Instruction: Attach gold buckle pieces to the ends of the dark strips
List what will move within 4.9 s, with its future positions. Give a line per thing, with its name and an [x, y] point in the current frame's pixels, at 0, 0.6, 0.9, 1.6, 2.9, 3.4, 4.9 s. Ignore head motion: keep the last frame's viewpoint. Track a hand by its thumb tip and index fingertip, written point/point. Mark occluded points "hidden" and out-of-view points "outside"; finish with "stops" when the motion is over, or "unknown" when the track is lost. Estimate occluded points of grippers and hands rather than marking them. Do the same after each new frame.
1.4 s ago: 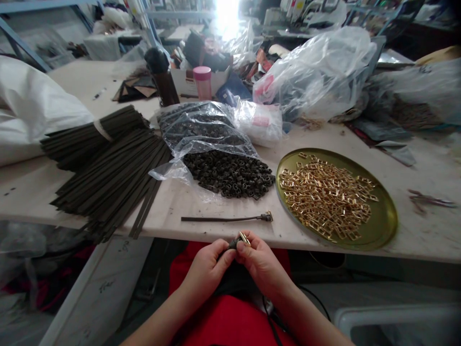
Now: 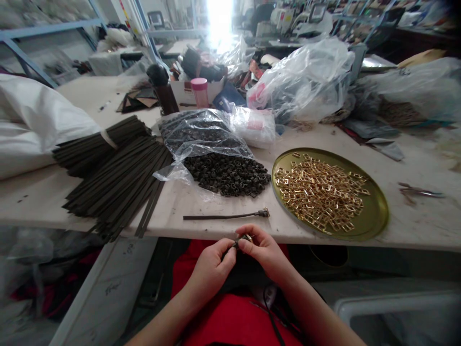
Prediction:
dark strip with gold buckle: [237, 244] [238, 249] [240, 246] [238, 216] [225, 217] stops
dark strip: hidden hidden hidden hidden [103, 200] [173, 222] [190, 275]
left hand: [237, 248]/[241, 257] [233, 255]/[235, 265] [236, 247]/[238, 254] [232, 213]/[231, 215] [128, 200]/[129, 204] [207, 219]/[204, 222] [234, 255]/[230, 247]
right hand: [238, 244]/[237, 234] [242, 255]/[244, 243] [243, 242]/[237, 240] [251, 209]/[252, 206] [242, 238]/[238, 227] [236, 224]/[234, 235] [253, 229]/[256, 238]

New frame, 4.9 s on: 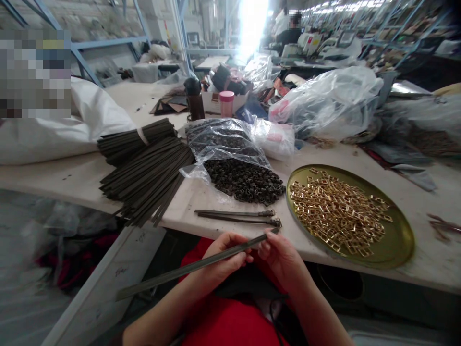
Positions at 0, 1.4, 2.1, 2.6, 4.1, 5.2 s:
dark strip: [205, 262] [242, 249] [245, 253] [243, 256] [244, 234] [245, 224]
small dark loop: hidden hidden hidden hidden [266, 201] [253, 225]
left hand: [249, 251]/[244, 244] [250, 257]/[260, 251] [250, 247]/[256, 259] [247, 257]/[255, 262] [247, 238]/[253, 230] [253, 226]/[254, 228]
right hand: [267, 232]/[269, 241] [277, 217]/[278, 224] [279, 222]/[277, 230] [272, 222]/[271, 220] [266, 202]/[267, 203] [254, 223]/[259, 235]

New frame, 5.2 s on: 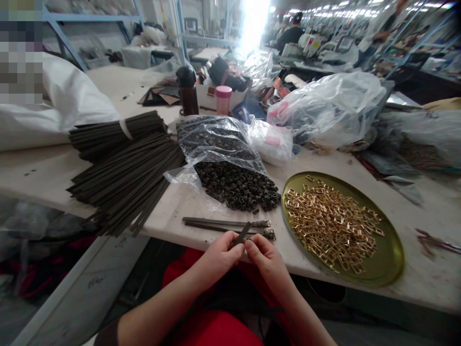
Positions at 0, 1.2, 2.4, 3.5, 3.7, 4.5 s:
dark strip: [236, 241] [245, 250] [245, 254] [247, 250] [249, 247] [243, 248]
small dark loop: [246, 243] [253, 247] [248, 252] [243, 252] hidden hidden
left hand: [245, 244]/[246, 245] [245, 254]/[248, 265] [244, 258]/[241, 271] [243, 256]/[240, 264] [247, 247]/[248, 241] [247, 248]/[246, 259]
right hand: [247, 242]/[251, 254] [259, 243]/[253, 246] [252, 253]/[252, 253] [244, 255]/[247, 245] [245, 254]/[245, 243] [287, 211]/[286, 214]

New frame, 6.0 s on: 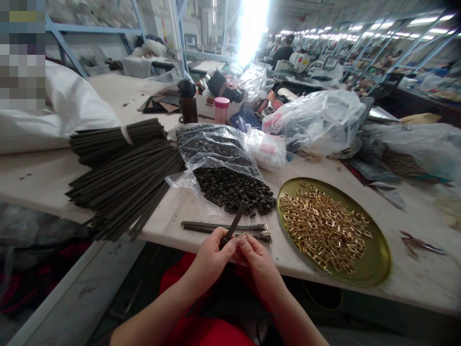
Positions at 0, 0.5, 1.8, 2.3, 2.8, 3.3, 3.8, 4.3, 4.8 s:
dark strip: [229, 235] [228, 237] [228, 238] [228, 239] [229, 243] [229, 242] [228, 243] [229, 250] [235, 250]
gold buckle: [241, 235] [240, 240] [241, 241] [241, 243] [240, 243] [241, 244] [253, 234] [251, 240] [234, 252]
left hand: [238, 239]/[236, 243] [238, 240]/[237, 244] [239, 241]/[236, 247] [238, 243]/[236, 250] [239, 248]/[240, 246] [241, 246]/[241, 250] [229, 244]/[231, 254] [228, 253]/[225, 269] [234, 256]/[233, 260]
right hand: [240, 239]/[236, 245] [242, 241]/[242, 232] [250, 239]/[235, 250] [248, 241]/[242, 246] [241, 244]/[239, 247] [242, 243]/[243, 241] [257, 234]/[253, 229] [254, 237]/[250, 228] [239, 249]/[239, 242]

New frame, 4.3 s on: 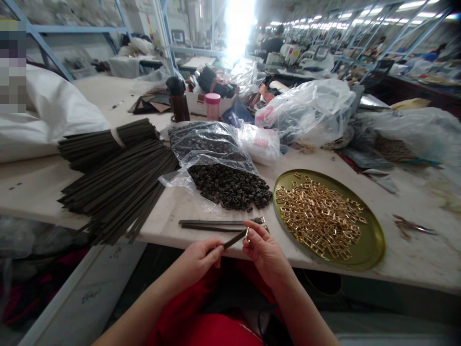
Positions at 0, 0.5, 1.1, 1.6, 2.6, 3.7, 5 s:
dark strip: [226, 245] [232, 245] [238, 238] [239, 237] [238, 242] [231, 253] [235, 262]
gold buckle: [247, 235] [231, 247] [236, 240] [235, 239] [234, 244] [231, 246] [236, 258]
left hand: [225, 249]/[222, 265] [231, 251]/[230, 255] [234, 247]/[232, 252] [234, 243]/[232, 251] [234, 246]/[231, 258] [233, 248]/[227, 257] [239, 255]/[235, 267]
right hand: [249, 231]/[246, 223] [235, 244]/[235, 237] [241, 236]/[239, 241] [241, 237]/[239, 242] [236, 248]/[238, 241] [239, 259]/[232, 253] [239, 265]/[242, 270]

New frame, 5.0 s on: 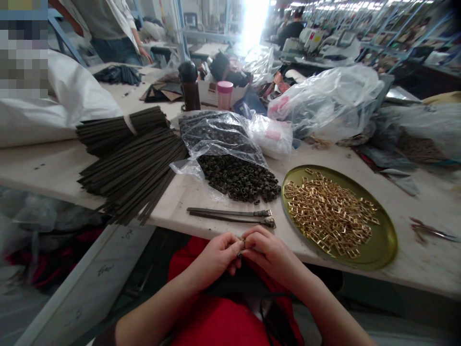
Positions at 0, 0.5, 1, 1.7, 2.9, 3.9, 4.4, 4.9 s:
dark strip: [241, 248] [240, 248] [239, 242] [238, 248] [242, 234] [247, 239] [247, 234] [249, 241]
gold buckle: [242, 244] [241, 242] [239, 238] [238, 245] [241, 235] [250, 237] [250, 231] [247, 244]
left hand: [245, 241]/[241, 252] [242, 237]/[239, 250] [240, 235]/[239, 245] [239, 249]/[241, 248] [242, 239]/[241, 241] [247, 243]/[247, 254] [248, 234]/[247, 247] [252, 242]/[250, 255]
right hand: [244, 251]/[247, 255] [249, 247]/[250, 252] [246, 241]/[243, 245] [245, 245]/[242, 247] [245, 240]/[238, 228] [249, 241]/[247, 230] [256, 232]/[246, 227] [253, 241]/[250, 238]

